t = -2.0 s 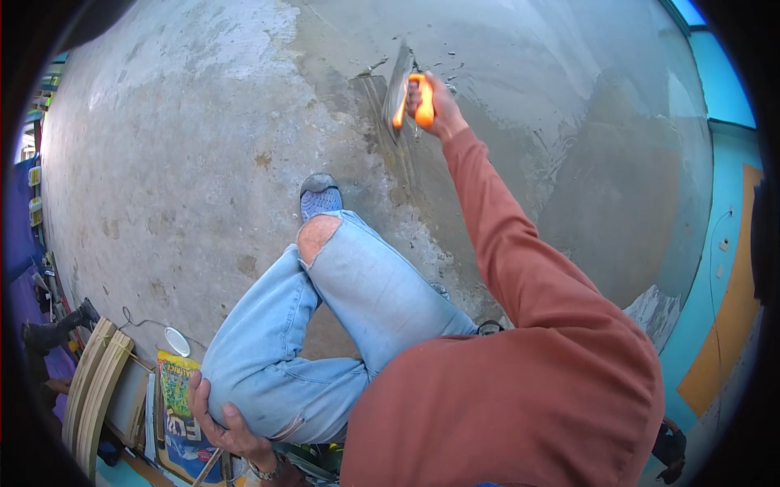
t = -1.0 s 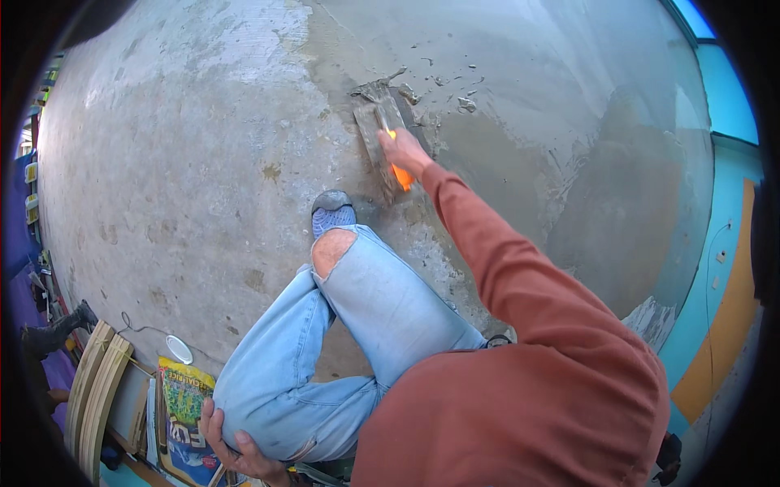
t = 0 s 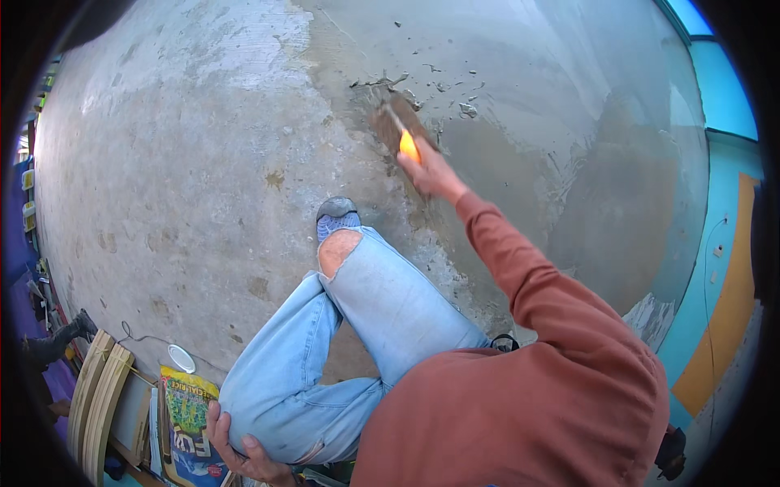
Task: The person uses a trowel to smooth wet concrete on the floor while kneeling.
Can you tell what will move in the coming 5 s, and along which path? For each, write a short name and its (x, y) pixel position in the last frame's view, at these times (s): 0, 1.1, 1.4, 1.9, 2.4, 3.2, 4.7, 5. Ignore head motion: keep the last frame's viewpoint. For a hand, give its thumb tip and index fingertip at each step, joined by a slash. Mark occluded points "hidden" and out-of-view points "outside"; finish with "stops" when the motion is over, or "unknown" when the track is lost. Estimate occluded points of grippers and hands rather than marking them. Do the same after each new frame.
steel trowel with orange handle: (407, 144) (366, 133) (372, 113) (356, 98) (408, 59) (380, 151) (466, 177) (485, 186)
left hand: (245, 438)/(223, 413) (246, 437)/(224, 413) (245, 437)/(220, 412) (245, 438)/(220, 412) (244, 436)/(221, 411) (243, 440)/(220, 413) (258, 439)/(234, 415) (270, 448)/(248, 421)
right hand: (402, 144)/(405, 139) (357, 114)/(365, 121) (358, 93)/(366, 102) (344, 74)/(353, 84) (437, 36)/(414, 39) (377, 139)/(382, 146) (477, 160)/(470, 168) (481, 178)/(481, 183)

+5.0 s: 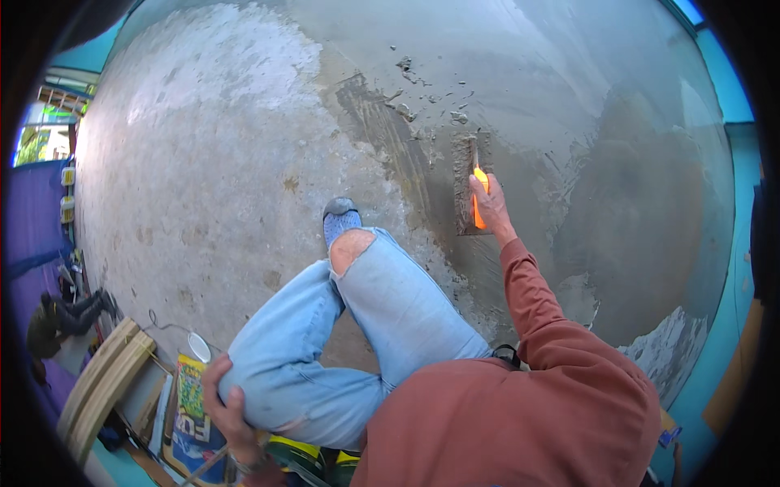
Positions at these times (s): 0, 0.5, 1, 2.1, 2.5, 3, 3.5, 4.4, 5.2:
steel trowel with orange handle: (475, 184) (485, 203) (450, 179) (363, 102) (351, 100) (340, 97) (337, 91) (321, 72) (338, 69)
left hand: (232, 384)/(223, 359) (278, 284)/(270, 272) (276, 175)/(251, 153) (285, 170)/(263, 148) (288, 171)/(263, 148) (298, 185)/(272, 164) stops
right hand: (470, 175)/(473, 182) (477, 197)/(484, 199) (459, 220)/(462, 213) (361, 103)/(372, 103) (347, 94)/(358, 98) (335, 89)/(347, 93) (329, 78)/(340, 85) (315, 62)/(323, 72) (332, 56)/(337, 65)

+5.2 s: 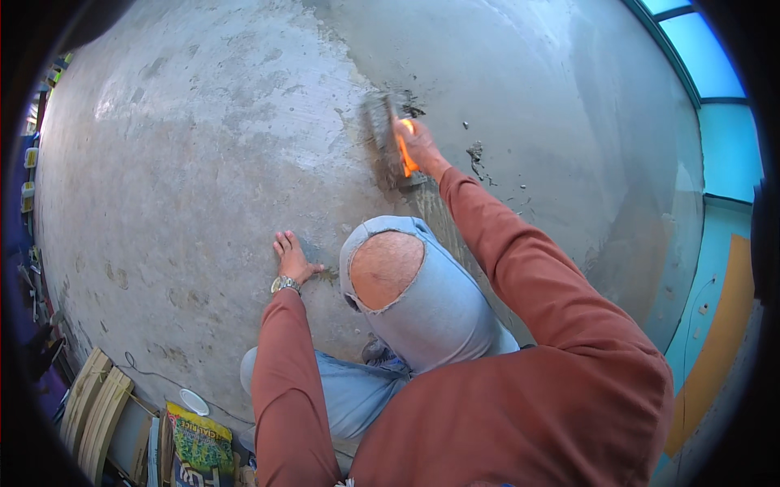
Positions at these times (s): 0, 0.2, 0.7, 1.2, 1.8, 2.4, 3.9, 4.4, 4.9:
steel trowel with orange handle: (397, 140) (381, 172) (387, 186) (410, 191) (509, 249) (426, 117) (407, 102) (408, 100) (398, 104)
left hand: (322, 266)/(285, 229) (319, 270)/(282, 234) (319, 269)/(282, 232) (317, 268)/(282, 230) (307, 267)/(284, 232) (316, 268)/(281, 231) (332, 217)/(294, 175) stops
right hand: (395, 123)/(394, 131) (381, 153)/(383, 161) (402, 166)/(401, 171) (415, 185)/(413, 187) (524, 231)/(520, 239) (427, 98)/(431, 109) (413, 99)/(409, 96) (402, 85)/(413, 80) (390, 99)/(387, 84)

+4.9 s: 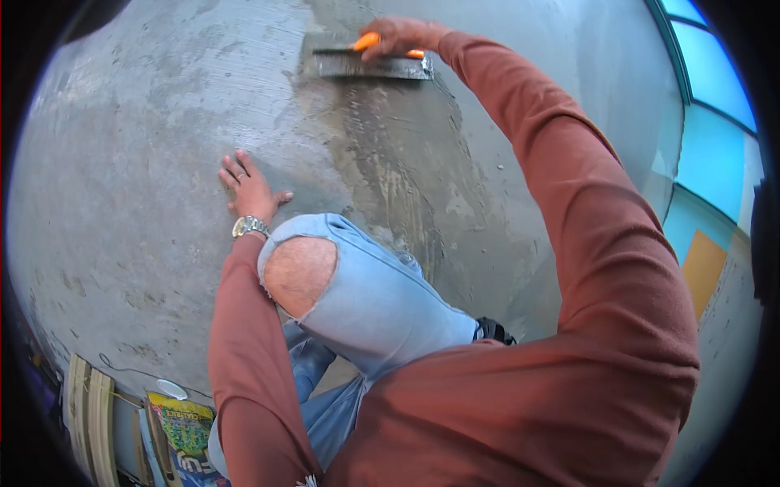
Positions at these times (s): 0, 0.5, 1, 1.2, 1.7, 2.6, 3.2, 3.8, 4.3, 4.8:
steel trowel with orange handle: (369, 57) (447, 218) (457, 228) (465, 271) (474, 196) (482, 268) (430, 102) (361, 70) (383, 141) (381, 25)
left hand: (284, 193)/(237, 147) (272, 186)/(233, 146) (257, 172)/(227, 142) (253, 173)/(222, 143) (246, 172)/(222, 142) (250, 174)/(229, 148) (253, 179)/(237, 152) (279, 192)/(238, 152) stops
right hand: (360, 51)/(357, 31) (458, 225)/(451, 210) (461, 240)/(465, 230) (465, 279)/(471, 266) (485, 200)/(484, 188) (497, 258)/(492, 263) (431, 87)/(433, 97) (356, 79)/(372, 74) (383, 157)/(391, 144) (380, 22)/(395, 17)

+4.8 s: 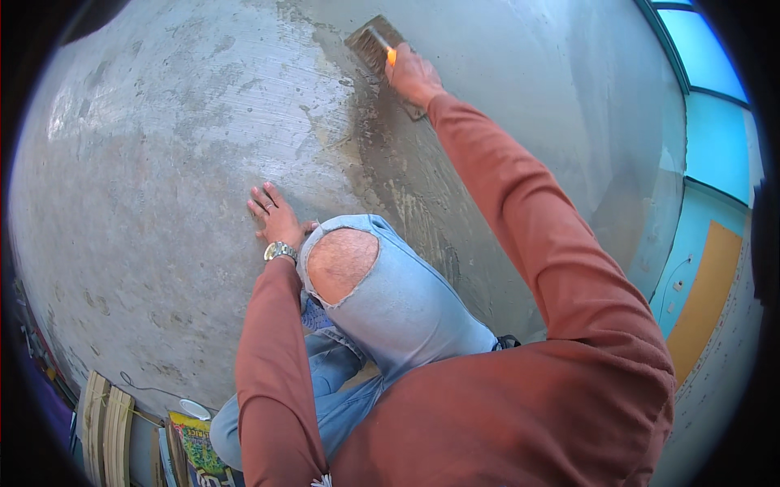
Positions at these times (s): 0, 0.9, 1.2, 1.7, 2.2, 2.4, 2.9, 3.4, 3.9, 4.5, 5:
steel trowel with orange handle: (389, 61) (375, 77) (412, 150) (497, 279) (465, 210) (480, 260) (478, 212) (411, 103) (365, 20) (355, 26) (351, 51)
left hand: (308, 223)/(265, 180) (310, 227)/(264, 183) (310, 225)/(265, 181) (290, 214)/(258, 180) (285, 212)/(256, 178) (272, 222)/(244, 191) (144, 398)/(127, 354) (212, 454)/(167, 420) (194, 444)/(152, 408) (190, 439)/(148, 401) (181, 433)/(145, 401)
right hand: (387, 58)/(401, 52) (360, 65)/(369, 53) (412, 150)/(412, 131) (504, 283)/(502, 273) (473, 222)/(473, 209) (487, 265)/(488, 253) (487, 218)/(483, 214) (416, 100)/(410, 95) (372, 19)/(369, 10) (349, 19)/(362, 12) (345, 54)/(345, 36)

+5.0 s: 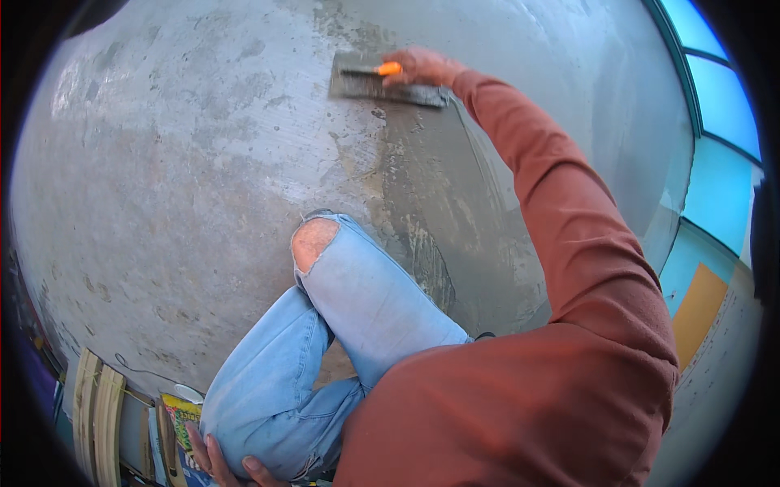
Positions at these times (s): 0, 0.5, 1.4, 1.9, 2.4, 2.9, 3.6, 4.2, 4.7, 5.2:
steel trowel with orange handle: (388, 77) (455, 214) (441, 137) (401, 22) (514, 141) (451, 99) (508, 212) (509, 292) (494, 356) (470, 202)
left hand: (246, 458)/(206, 434) (266, 468)/(230, 446) (261, 464)/(224, 443) (236, 454)/(199, 432) (237, 450)/(201, 428) (245, 454)/(205, 428) (235, 444)/(194, 415) (333, 441)/(265, 412) (354, 453)/(299, 427) (331, 468)/(283, 452)
right hand: (382, 81)/(383, 57) (457, 222)/(456, 205) (448, 136)/(441, 126) (409, 31)/(412, 23) (516, 131)/(525, 131) (461, 80)/(454, 92) (516, 200)/(512, 207) (520, 284)/(515, 288) (507, 351)/(500, 353) (470, 198)/(468, 198)

